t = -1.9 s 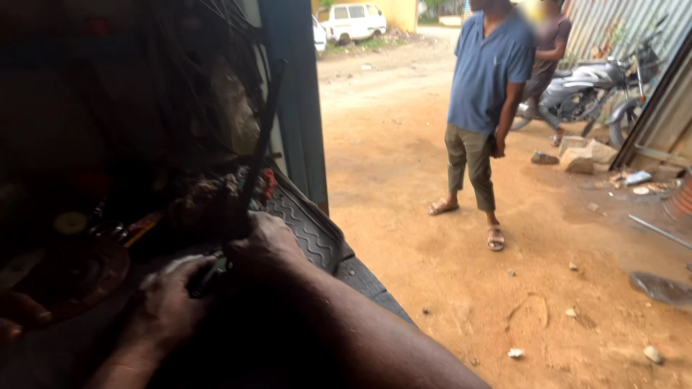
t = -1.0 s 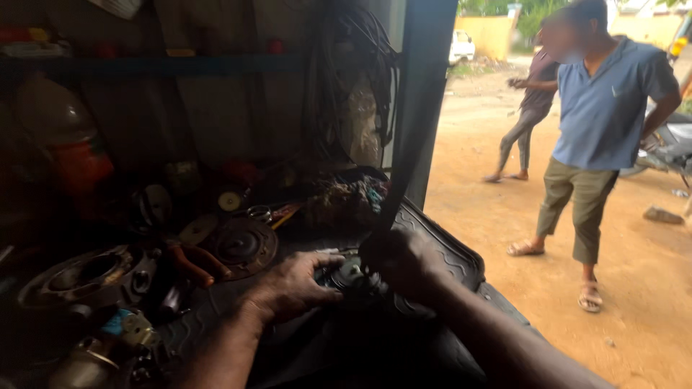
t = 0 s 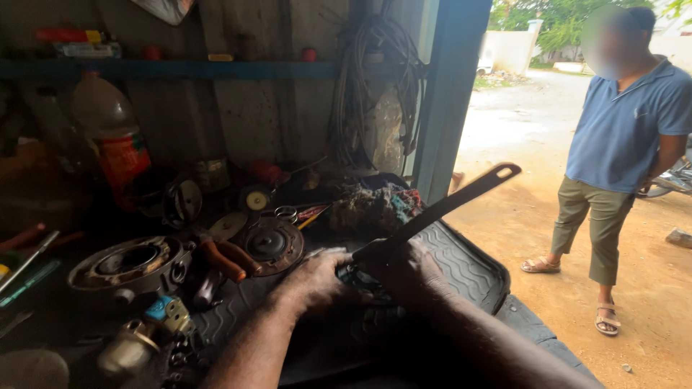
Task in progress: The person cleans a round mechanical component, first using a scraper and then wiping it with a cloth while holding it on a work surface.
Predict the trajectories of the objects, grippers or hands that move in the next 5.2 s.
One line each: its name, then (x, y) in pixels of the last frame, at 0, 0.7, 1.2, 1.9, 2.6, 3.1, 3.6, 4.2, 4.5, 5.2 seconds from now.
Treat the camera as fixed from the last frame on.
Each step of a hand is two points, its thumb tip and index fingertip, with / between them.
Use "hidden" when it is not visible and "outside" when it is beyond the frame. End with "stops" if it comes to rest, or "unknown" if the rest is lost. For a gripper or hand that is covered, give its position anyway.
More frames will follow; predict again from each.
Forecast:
black hacksaw blade scraper: (435, 214) (456, 212) (467, 195) (447, 205) (428, 213) (434, 215) (430, 197) (472, 200) (485, 188) (429, 194)
round green diaphragm disc: (362, 279) (365, 277) (374, 274) (353, 276) (347, 275) (354, 282) (351, 274) (387, 300) (387, 300) (360, 279)
left hand: (367, 301)/(360, 258) (370, 303)/(364, 261) (354, 303)/(336, 252) (353, 306)/(344, 255) (356, 306)/(347, 256) (354, 305)/(346, 253) (355, 304)/(345, 245) (338, 283)/(335, 254) (400, 323)/(344, 262) (369, 275)/(352, 274)
right hand: (366, 263)/(362, 255) (375, 278)/(371, 271) (381, 245)/(377, 233) (356, 250)/(351, 241) (361, 255)/(362, 250) (348, 265)/(347, 257) (355, 257)/(354, 250) (419, 238)/(416, 250) (418, 241)/(414, 239) (402, 279)/(391, 273)

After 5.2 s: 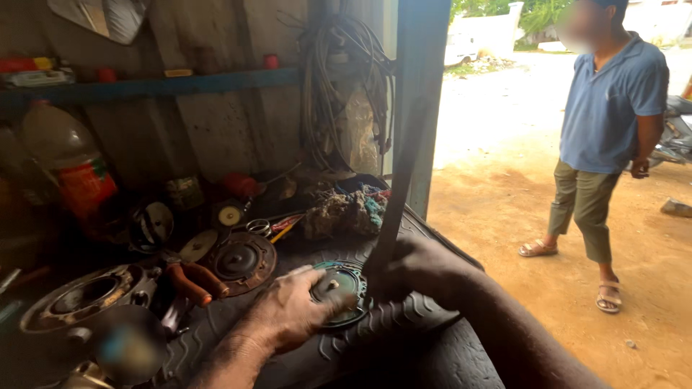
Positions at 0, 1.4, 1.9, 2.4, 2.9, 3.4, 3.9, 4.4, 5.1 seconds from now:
black hacksaw blade scraper: (397, 197) (451, 226) (496, 274) (478, 249) (447, 263) (490, 259) (480, 253) (476, 226) (499, 241)
left hand: (343, 288)/(329, 287) (352, 319)/(340, 267) (354, 317)/(340, 265) (355, 315)/(341, 262) (353, 317)/(343, 269) (347, 321)/(335, 267) (350, 321)/(338, 270) (347, 319)/(336, 269) (341, 323)/(338, 281)
right hand: (378, 287)/(367, 282) (370, 273)/(381, 267) (384, 288)/(376, 282) (376, 279)/(368, 276) (375, 281)/(370, 275) (370, 290)/(365, 282) (370, 293)/(366, 284) (377, 275)/(368, 273) (381, 263)/(379, 252)

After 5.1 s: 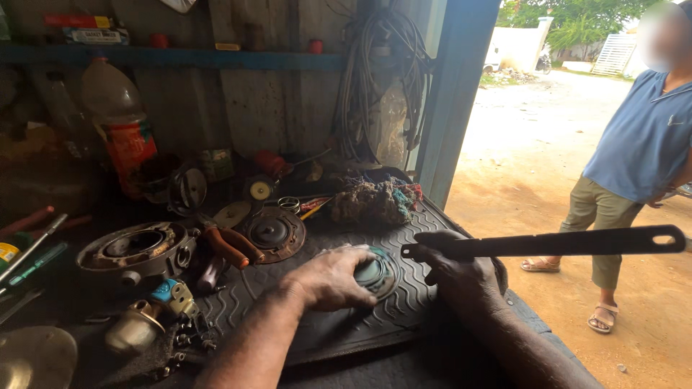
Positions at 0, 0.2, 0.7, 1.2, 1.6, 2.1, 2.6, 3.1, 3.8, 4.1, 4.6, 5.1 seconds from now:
black hacksaw blade scraper: (541, 244) (528, 241) (514, 240) (508, 255) (523, 250) (534, 244) (528, 249) (532, 229) (521, 243) (507, 258) (523, 270) (502, 286)
right hand: (419, 251)/(416, 241) (415, 254)/(413, 245) (415, 263)/(410, 256) (414, 266)/(402, 256) (420, 260)/(408, 257) (418, 277)/(407, 269) (424, 277)/(410, 267) (419, 265)/(412, 262) (416, 266)/(413, 255) (411, 266)/(406, 261) (427, 284)/(407, 263) (410, 271)/(398, 260)

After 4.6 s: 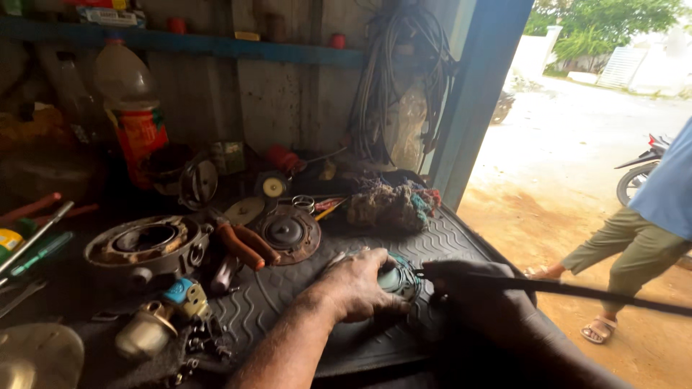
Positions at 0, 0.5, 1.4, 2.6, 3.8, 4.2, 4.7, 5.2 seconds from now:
black hacksaw blade scraper: (551, 287) (527, 303) (541, 239) (533, 244) (542, 232) stops
right hand: (446, 294)/(427, 271) (429, 279)/(417, 267) (431, 263)/(419, 255) (421, 257)/(411, 246) (436, 268)/(425, 261) (438, 257)/(429, 262) (434, 260)/(425, 261) (425, 261)/(416, 256)

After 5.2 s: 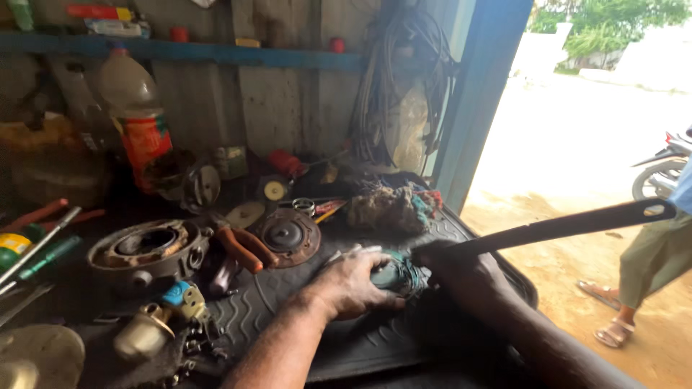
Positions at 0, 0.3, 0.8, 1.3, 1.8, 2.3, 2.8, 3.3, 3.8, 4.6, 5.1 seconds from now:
black hacksaw blade scraper: (543, 230) (524, 246) (507, 221) (518, 198) (451, 178) (435, 173) (434, 167) (439, 160) (429, 177) (472, 192) (448, 172)
right hand: (426, 265)/(417, 260) (424, 263)/(413, 254) (420, 252)/(408, 249) (428, 258)/(419, 260) (419, 272)/(418, 269) (420, 268)/(412, 266) (416, 259)/(414, 258) (413, 257)/(410, 252) (408, 262)/(398, 257) (413, 254)/(409, 247) (411, 253)/(411, 246)

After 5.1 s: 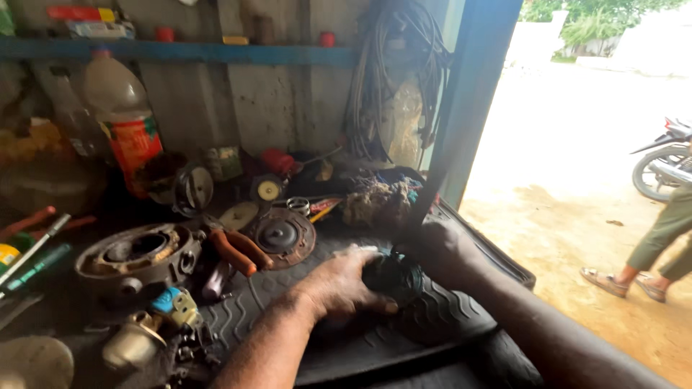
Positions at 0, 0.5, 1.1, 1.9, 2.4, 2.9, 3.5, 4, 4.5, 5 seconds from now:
black hacksaw blade scraper: (441, 168) (431, 174) (428, 176) (466, 175) (483, 169) (469, 179) (459, 167) (471, 183) (453, 175) (452, 169)
round green diaphragm disc: (391, 278) (385, 273) (383, 273) (383, 273) (385, 273) (384, 274) (383, 268) stops
left hand: (393, 316)/(394, 264) (394, 312)/(388, 276) (400, 310)/(386, 279) (390, 310)/(383, 266) (394, 309)/(387, 265) (395, 307)/(388, 265) (396, 307)/(385, 265) (405, 294)/(381, 260) (398, 305)/(380, 257) (394, 306)/(381, 262)
right hand: (407, 250)/(407, 244) (408, 258)/(406, 251) (413, 269)/(413, 260) (413, 263)/(412, 265) (423, 253)/(418, 242) (416, 261)/(415, 258) (417, 254)/(412, 250) (416, 270)/(410, 263) (409, 265)/(408, 258) (412, 259)/(405, 253)

